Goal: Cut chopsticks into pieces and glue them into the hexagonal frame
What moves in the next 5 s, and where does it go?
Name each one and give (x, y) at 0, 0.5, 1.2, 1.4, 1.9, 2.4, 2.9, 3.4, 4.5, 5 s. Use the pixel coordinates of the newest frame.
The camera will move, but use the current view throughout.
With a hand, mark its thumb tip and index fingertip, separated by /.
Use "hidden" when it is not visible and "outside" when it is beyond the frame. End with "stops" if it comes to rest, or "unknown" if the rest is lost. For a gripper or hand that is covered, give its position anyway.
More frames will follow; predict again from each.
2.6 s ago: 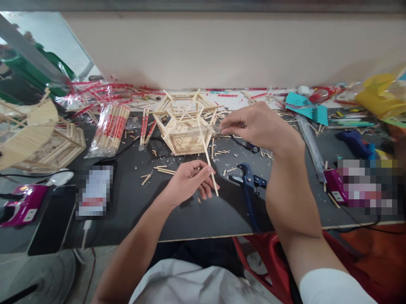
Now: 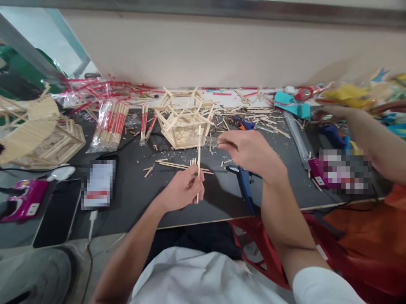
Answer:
wooden chopstick: (199, 160) (195, 164) (197, 165) (197, 166) (197, 167) (197, 170) (195, 171) (198, 172) (188, 156) (204, 163)
clear plastic ruler: (200, 142) (205, 155) (205, 158) (206, 157) (210, 161) (217, 172) (216, 173) (218, 176) (194, 181) (194, 181)
left hand: (202, 179)/(201, 181) (191, 181)/(192, 188) (188, 183)/(189, 188) (189, 183)/(190, 188) (188, 183)/(189, 188) (189, 183)/(188, 188) (188, 183)/(188, 187) (190, 186)/(188, 188) (183, 180)/(185, 187) (193, 180)/(193, 187)
right hand: (222, 145)/(220, 150) (215, 165)/(215, 169) (210, 171)/(210, 169) (207, 165)/(210, 168) (206, 163)/(209, 170) (205, 166)/(210, 174) (203, 162)/(208, 171) (202, 161)/(209, 168) (188, 165)/(187, 163) (198, 171)/(197, 176)

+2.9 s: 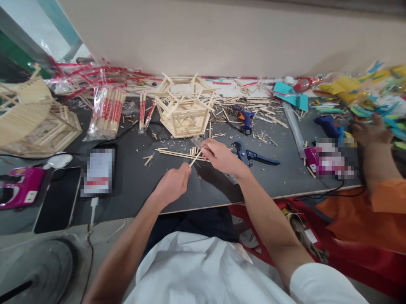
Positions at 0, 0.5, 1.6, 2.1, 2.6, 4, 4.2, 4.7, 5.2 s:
wooden chopstick: (195, 159) (197, 160) (188, 144) (202, 151) (199, 151) (209, 132) (211, 135) stops
clear plastic ruler: (215, 161) (217, 164) (192, 169) stops
blue cutter pliers: (248, 157) (248, 157) (248, 157) (248, 157) (248, 157) (203, 158) (201, 159) stops
left hand: (188, 171)/(188, 175) (190, 174)/(188, 177) (184, 165)/(186, 172) (193, 165)/(193, 174) (181, 147)/(189, 144) (178, 147)/(183, 144) (179, 149)/(184, 145) stops
right hand: (202, 150)/(207, 159) (201, 148)/(208, 156) (188, 152)/(187, 150) (198, 156)/(197, 162) (214, 151)/(208, 155) (209, 167)/(201, 168) (206, 168)/(197, 163) stops

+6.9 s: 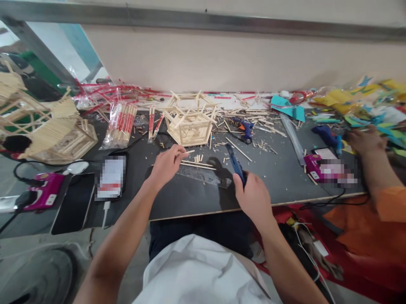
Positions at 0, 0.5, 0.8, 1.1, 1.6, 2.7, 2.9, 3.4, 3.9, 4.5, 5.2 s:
short chopstick piece: (189, 152) (200, 146) (202, 132) (194, 119) (195, 120) (195, 122) (195, 121) (196, 124) stops
blue cutter pliers: (237, 166) (254, 165) stops
left hand: (186, 154)/(186, 153) (199, 139)/(199, 143) (203, 124)/(204, 126) (189, 109)/(191, 112) (193, 114)/(197, 116) (198, 116)/(196, 116) stops
right hand: (236, 175)/(242, 176) (225, 160)/(225, 155) (201, 128)/(200, 138) (196, 118)/(195, 131) (194, 117)/(194, 132) (195, 117)/(195, 132) (197, 117)/(194, 131) (198, 124)/(196, 134) (197, 126)/(194, 133) (190, 139)/(192, 140) (210, 167)/(211, 161)

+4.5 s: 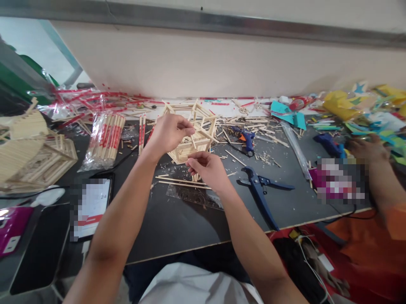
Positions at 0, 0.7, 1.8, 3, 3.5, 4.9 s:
clear plastic ruler: (194, 196) (198, 198) (197, 149) (198, 157) (197, 206) (197, 206)
left hand: (193, 131)/(192, 130) (194, 132)/(193, 132) (195, 132)/(193, 132) (194, 132)/(193, 132) (194, 132)/(192, 131) (182, 177)/(187, 173)
right hand: (187, 159)/(189, 159) (211, 190)/(212, 183) (222, 145)/(222, 146) (224, 155)/(225, 156) (212, 181)/(213, 176) (185, 176)/(187, 176)

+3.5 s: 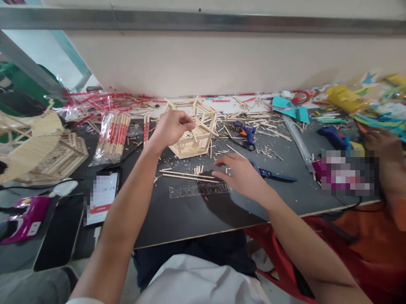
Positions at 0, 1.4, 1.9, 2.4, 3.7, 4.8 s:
wooden chopstick: (188, 174) (188, 174) (188, 174) (188, 174) (202, 153) (199, 152)
left hand: (194, 127)/(192, 126) (184, 170)/(189, 166) (172, 170)/(175, 172) (170, 172)/(174, 176) (186, 170)/(188, 171) (193, 174)/(191, 174)
right hand: (212, 172)/(214, 167) (187, 168)/(189, 169) (222, 199)/(216, 202) (227, 213)/(208, 226) (185, 166)/(185, 168) (186, 167)/(188, 168)

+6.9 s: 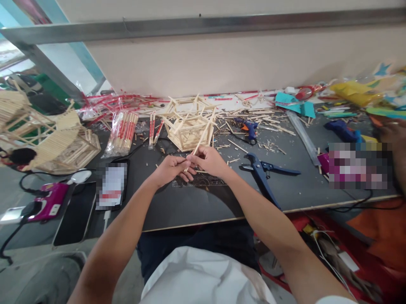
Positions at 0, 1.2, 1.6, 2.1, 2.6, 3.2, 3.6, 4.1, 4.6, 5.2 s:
wooden chopstick: (200, 142) (200, 140) (201, 138) (200, 138) (200, 137) (201, 137) (198, 133) stops
right hand: (184, 159)/(192, 161) (185, 158)/(194, 161) (186, 156)/(195, 161) (185, 156)/(194, 161) (184, 156)/(195, 161) (184, 157)/(193, 161) (186, 153)/(192, 158) (190, 150)/(193, 157) (190, 154)/(189, 156) (195, 156)/(192, 155)

